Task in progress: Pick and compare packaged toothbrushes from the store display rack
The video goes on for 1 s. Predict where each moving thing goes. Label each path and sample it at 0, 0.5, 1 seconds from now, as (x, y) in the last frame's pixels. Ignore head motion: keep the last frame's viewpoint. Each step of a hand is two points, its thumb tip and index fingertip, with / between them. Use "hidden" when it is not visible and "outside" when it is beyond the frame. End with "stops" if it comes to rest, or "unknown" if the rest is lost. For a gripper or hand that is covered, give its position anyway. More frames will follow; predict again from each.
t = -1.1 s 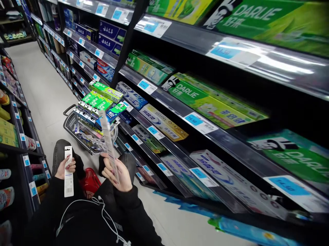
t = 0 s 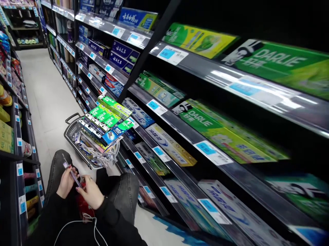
purple toothbrush in blue and white pack: (73, 174) (108, 166) (116, 165)
left hand: (73, 167)/(73, 167) (78, 169)/(73, 162) (69, 174)/(71, 164)
right hand: (78, 185)/(80, 177) (115, 183)/(108, 182) (123, 183)/(112, 179)

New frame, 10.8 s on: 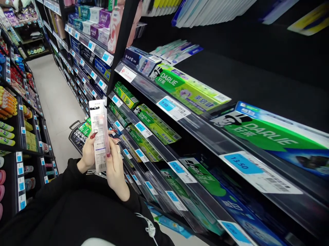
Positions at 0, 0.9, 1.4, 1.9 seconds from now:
pair of pink toothbrush packs: (100, 135) (96, 131) (99, 132) (97, 126)
left hand: (98, 134)/(106, 129) (103, 130)/(99, 121) (104, 127)/(103, 121) (103, 128)/(103, 119)
right hand: (108, 152)/(107, 136) (108, 149)/(108, 137) (107, 144)/(107, 144) (108, 144)/(107, 143)

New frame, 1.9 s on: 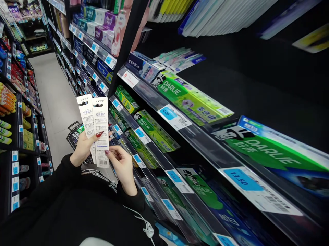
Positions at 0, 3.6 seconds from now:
left hand: (102, 133)/(103, 123) outside
right hand: (106, 149)/(105, 148) outside

